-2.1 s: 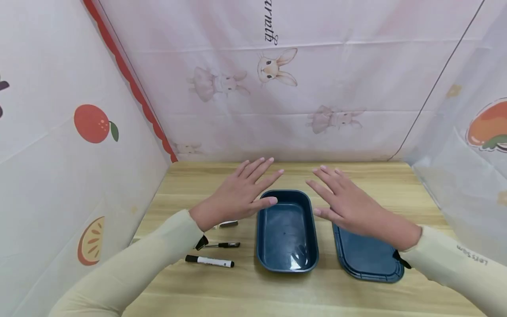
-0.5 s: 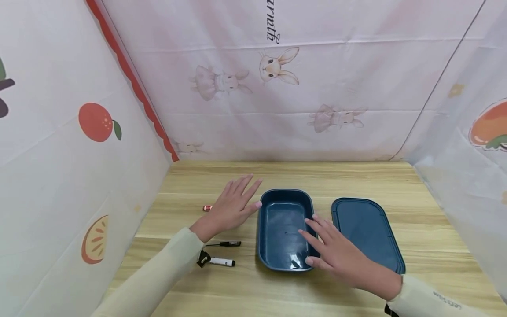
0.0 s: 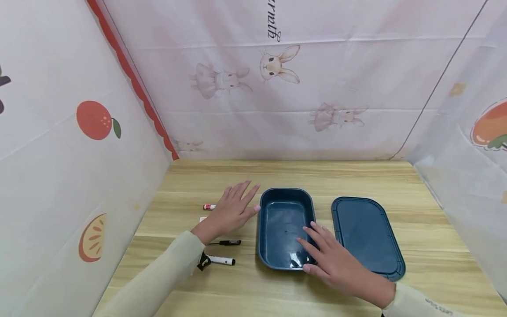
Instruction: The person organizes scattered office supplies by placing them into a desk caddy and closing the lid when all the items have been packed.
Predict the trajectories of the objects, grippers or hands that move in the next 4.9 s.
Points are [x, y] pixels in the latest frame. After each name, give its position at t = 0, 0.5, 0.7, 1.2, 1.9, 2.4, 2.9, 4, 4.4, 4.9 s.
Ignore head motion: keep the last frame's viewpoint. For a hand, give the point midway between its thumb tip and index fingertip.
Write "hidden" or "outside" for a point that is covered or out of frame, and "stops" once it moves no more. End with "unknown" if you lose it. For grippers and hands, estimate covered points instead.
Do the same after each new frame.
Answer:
red-capped white marker: [223, 207] [223, 207] [223, 207] [223, 207] [223, 207] [224, 208] [224, 206] [226, 200] [237, 196] [252, 194]
left hand: [256, 195] [247, 196] [242, 195] [228, 194] [211, 199] [207, 207] [207, 208] [210, 202] [219, 200] [234, 197]

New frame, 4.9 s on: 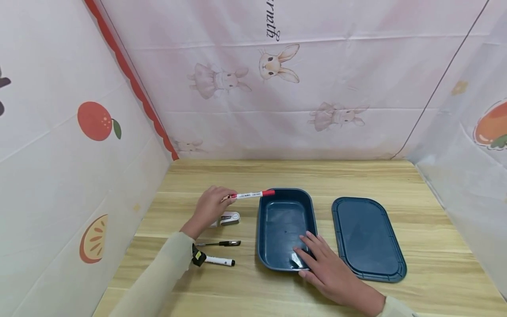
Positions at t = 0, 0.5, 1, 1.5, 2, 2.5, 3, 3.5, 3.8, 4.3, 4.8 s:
red-capped white marker: [251, 195] [265, 200] [273, 204] [280, 206] [284, 206] stops
left hand: [234, 198] [247, 201] [256, 203] [263, 204] [267, 203] [269, 203] [269, 204] [267, 203] [268, 205] [272, 204] [281, 201]

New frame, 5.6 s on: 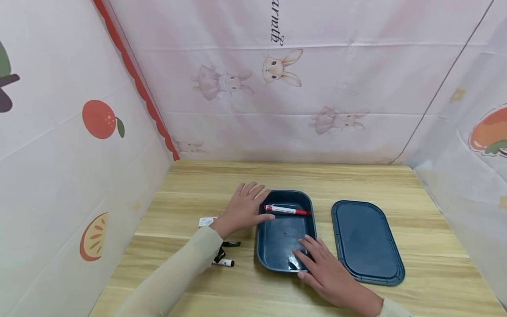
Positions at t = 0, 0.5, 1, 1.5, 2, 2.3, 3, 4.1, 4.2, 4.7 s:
left hand: [268, 203] [260, 201] [246, 198] [234, 197] [223, 202] [217, 205] [206, 214] [203, 222] stops

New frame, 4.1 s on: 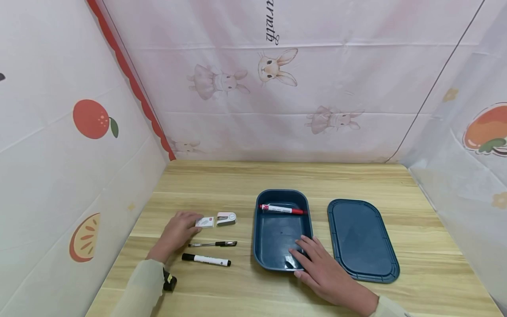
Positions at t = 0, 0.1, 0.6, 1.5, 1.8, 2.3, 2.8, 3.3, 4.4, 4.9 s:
small white staple box: [204, 222] [205, 222] [204, 220] [220, 208] [229, 202] [244, 201] [255, 200] [265, 203] [274, 217] [274, 219]
left hand: [199, 222] [199, 222] [198, 221] [212, 207] [222, 202] [238, 200] [248, 199] [259, 203] [269, 215] [269, 217]

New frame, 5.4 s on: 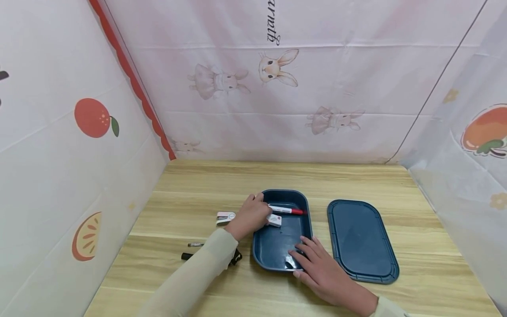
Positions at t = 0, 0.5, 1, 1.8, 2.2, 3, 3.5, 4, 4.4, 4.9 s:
left hand: [266, 219] [265, 218] [267, 218] [279, 217] [281, 215] [271, 208] [260, 207] [249, 208] [240, 209] [230, 212]

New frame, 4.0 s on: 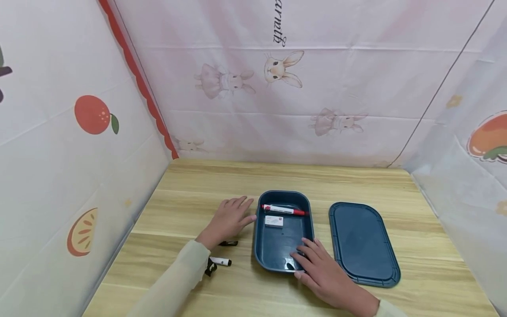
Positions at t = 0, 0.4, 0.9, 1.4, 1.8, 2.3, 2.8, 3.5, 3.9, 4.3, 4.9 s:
white mini stapler: [228, 217] [228, 217] [228, 217] [228, 217] [227, 217] [227, 218] [228, 217] [232, 211] [240, 206] [247, 205] [260, 203]
left hand: [251, 208] [241, 209] [232, 211] [222, 216] [220, 217] [219, 218] [219, 217] [223, 212] [230, 208] [237, 206] [251, 203]

